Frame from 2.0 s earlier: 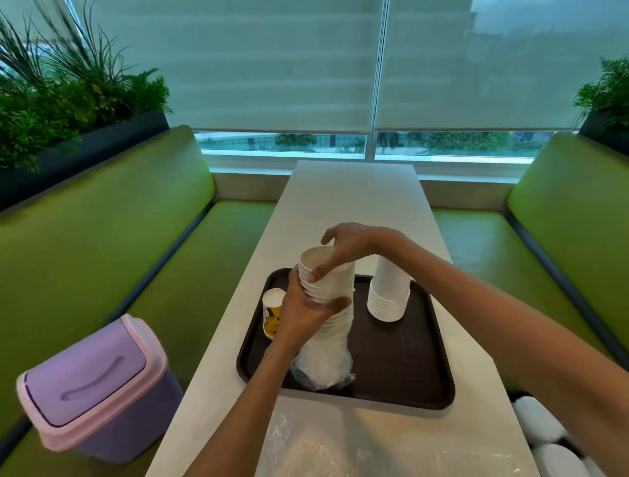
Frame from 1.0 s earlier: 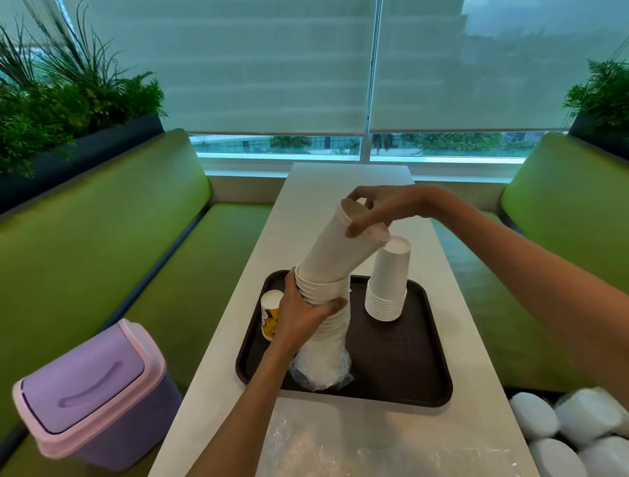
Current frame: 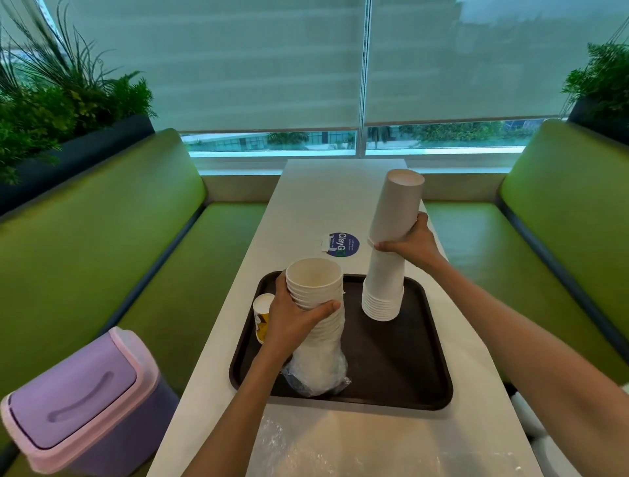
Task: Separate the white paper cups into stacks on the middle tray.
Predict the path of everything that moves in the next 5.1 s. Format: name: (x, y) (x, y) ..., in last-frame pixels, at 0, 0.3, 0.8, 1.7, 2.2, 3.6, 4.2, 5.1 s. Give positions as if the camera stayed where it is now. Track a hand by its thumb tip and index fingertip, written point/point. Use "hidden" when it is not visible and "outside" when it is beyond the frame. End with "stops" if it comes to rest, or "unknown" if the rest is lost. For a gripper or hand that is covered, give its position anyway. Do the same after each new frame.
white paper cup: (396, 209) (390, 234) (380, 270) (380, 270) (380, 270) hidden hidden hidden
white paper cup: hidden hidden (315, 278) (308, 283) (301, 268) (392, 204) (378, 262) (378, 262)
stack of white paper cups: (316, 320) (317, 318) (317, 322) (316, 327) (311, 331) (314, 325) (314, 326) (317, 331)
left hand: (335, 303)/(297, 267) (336, 304)/(298, 267) (337, 304)/(299, 269) (338, 305)/(297, 271) (331, 306)/(291, 274) (333, 305)/(297, 273) (334, 306)/(297, 275) (338, 321)/(297, 286)
right hand: (373, 245)/(408, 216) (364, 263)/(408, 227) (314, 246)/(321, 217) (288, 292)/(317, 269) (289, 250)/(313, 236) (370, 230)/(409, 216) (363, 205)/(393, 179) (294, 294)/(311, 266)

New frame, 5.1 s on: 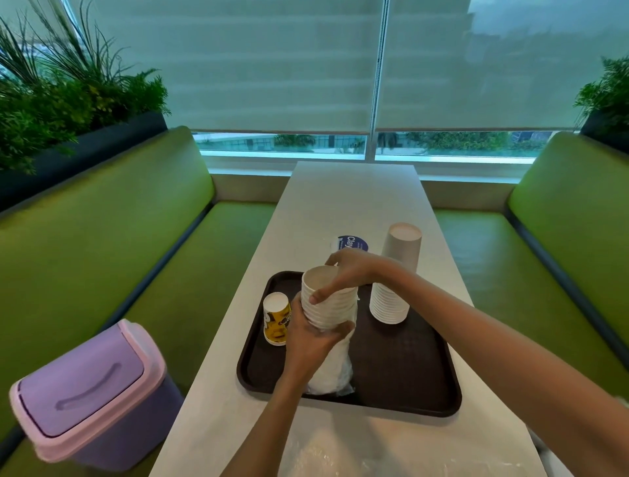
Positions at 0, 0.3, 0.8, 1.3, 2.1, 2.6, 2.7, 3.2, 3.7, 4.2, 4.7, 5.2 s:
white paper cup: (328, 285) (327, 283) (350, 268) (393, 192) (400, 250) stops
white paper cup: hidden hidden hidden hidden (323, 295) (324, 291) (324, 292) (322, 306) (322, 317) (323, 315) (327, 312) (320, 312)
stack of white paper cups: (328, 332) (327, 333) (324, 337) (324, 334) (325, 331) (325, 334) (325, 336) (323, 339) (322, 347) (322, 341) (326, 338) (320, 341)
left hand: (351, 324)/(310, 287) (348, 327)/(310, 290) (346, 327)/(306, 289) (344, 328)/(307, 293) (345, 326)/(307, 290) (346, 325)/(309, 287) (347, 326)/(307, 286) (345, 344)/(307, 300) (271, 320)/(299, 310) (280, 320)/(302, 310) (287, 328)/(305, 321) (326, 342)/(294, 308)
right hand: (308, 294)/(324, 268) (304, 291)/(325, 273) (364, 266)/(361, 232) (384, 236)/(401, 205) (396, 222)/(450, 196) (310, 290)/(317, 263) (307, 298)/(315, 270) (343, 288)/(325, 285) (364, 298)/(331, 297) (359, 320)/(330, 318) (346, 329)/(338, 334) (314, 284)/(319, 266)

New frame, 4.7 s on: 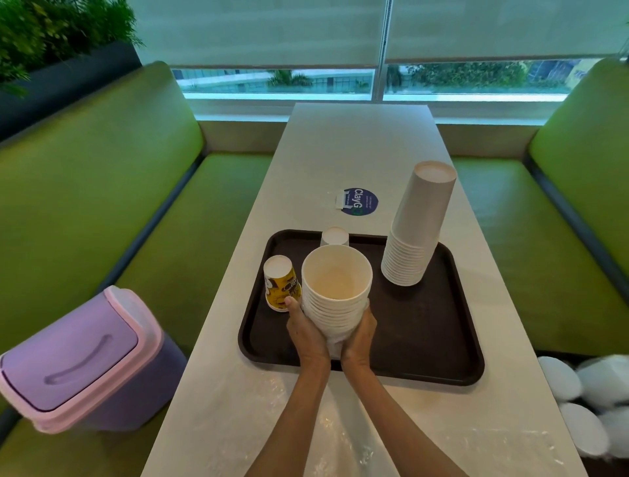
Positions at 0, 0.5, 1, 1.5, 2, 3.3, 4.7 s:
white paper cup: (337, 275) (334, 296) (364, 277) (373, 268) (399, 243) (528, 89) (489, 182)
stack of white paper cups: (336, 305) (332, 313) (351, 309) stops
clear plastic cup sleeve: (335, 344) (336, 347) (353, 351) (357, 347) (354, 349) (354, 352) (356, 348)
left hand: (292, 295)/(313, 287) (340, 316)/(300, 274) (383, 305)/(328, 248) (390, 293)/(334, 244) (384, 298)/(333, 249) (379, 304)/(332, 254) (383, 297)/(328, 255)
right hand: (359, 294)/(349, 298) (325, 248)/(330, 225) (330, 282)/(335, 231) (333, 265)/(354, 241) (349, 216)/(357, 186) (439, 176)/(450, 143) (332, 272)/(344, 236)

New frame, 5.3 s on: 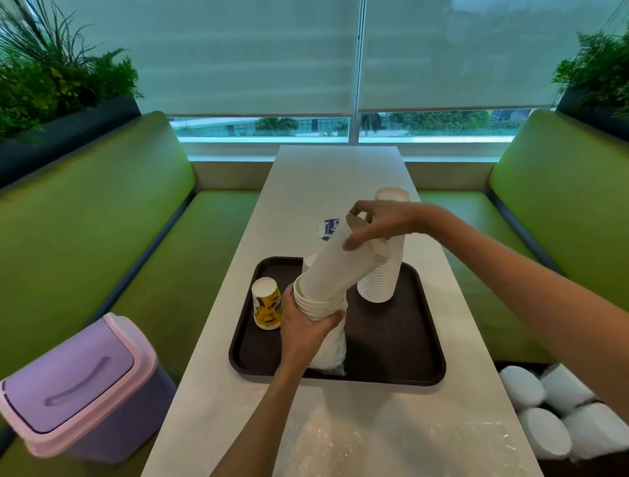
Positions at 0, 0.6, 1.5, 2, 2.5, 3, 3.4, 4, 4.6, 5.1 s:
white paper cup: (341, 260) (374, 154) (385, 214) (385, 214) (385, 214) (385, 214) (385, 214) (385, 214) hidden hidden
white paper cup: hidden (319, 288) (321, 288) (322, 282) (322, 282) (321, 278) (344, 270) (353, 154) (401, 169) (388, 209)
right hand: (340, 242)/(344, 217) (365, 203)/(379, 171) (351, 196)/(372, 162) (307, 293)/(317, 260) (308, 291)/(319, 263) (301, 285)/(314, 262) (344, 261)/(344, 228) (358, 200)/(367, 170) (379, 205)/(416, 181) (329, 231)/(341, 202)

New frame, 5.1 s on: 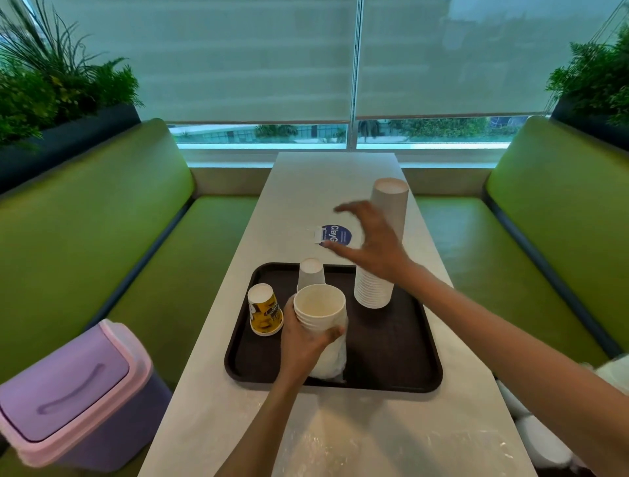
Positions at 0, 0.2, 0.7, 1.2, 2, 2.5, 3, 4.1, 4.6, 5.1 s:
white paper cup: (319, 303) (317, 302) (318, 302) (321, 301) (328, 287) (354, 304) (367, 150) (387, 206) stops
left hand: (344, 327)/(302, 292) (341, 332)/(301, 300) (344, 346)/(306, 315) (348, 322)/(298, 287) (348, 322)/(308, 291) (344, 334)/(305, 297) (344, 333)/(308, 298) (348, 338)/(300, 298) (350, 342)/(303, 311) (348, 350)/(307, 320)
right hand: (323, 239)/(335, 210) (304, 308)/(311, 266) (309, 319)/(314, 284) (309, 312)/(317, 284) (308, 277)/(322, 251) (378, 319)/(375, 290) (350, 203)/(376, 168) (316, 269)/(322, 236) (312, 338)/(314, 298) (315, 328)/(318, 294)

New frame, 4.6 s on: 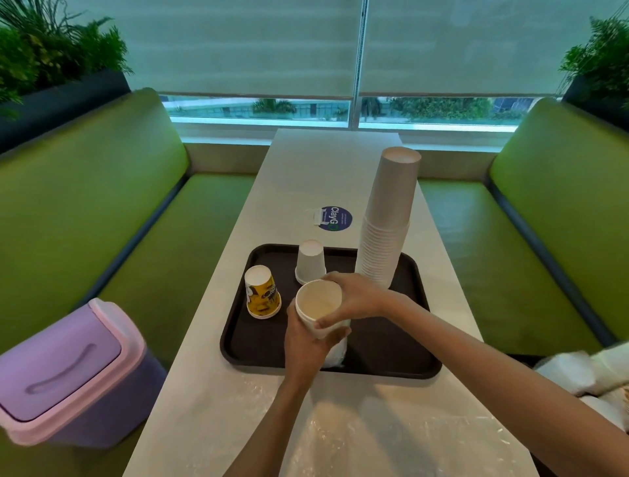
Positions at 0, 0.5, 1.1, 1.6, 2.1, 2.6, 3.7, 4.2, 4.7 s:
stack of white paper cups: (323, 320) (325, 315) (326, 305) (337, 301) (344, 289) (352, 278) (363, 283) (385, 180) (421, 101)
clear plastic cup sleeve: (333, 352) (334, 347) (327, 346) (327, 346) (336, 348) (337, 361) (320, 348) (321, 329) (319, 326)
left hand: (351, 327)/(303, 294) (348, 334)/(307, 303) (350, 309)/(307, 270) (354, 310)/(321, 268) (369, 324)/(330, 275) (372, 347)/(334, 294) (340, 317)/(314, 276) (344, 290)/(315, 267) (340, 297)/(312, 272)
right hand: (313, 322)/(315, 281) (315, 311)/(319, 277) (306, 287)/(317, 265) (329, 278)/(319, 252) (323, 247)/(334, 241) (336, 224)/(340, 217) (404, 278)/(386, 269) (398, 221)/(397, 200) (385, 137)/(434, 117)

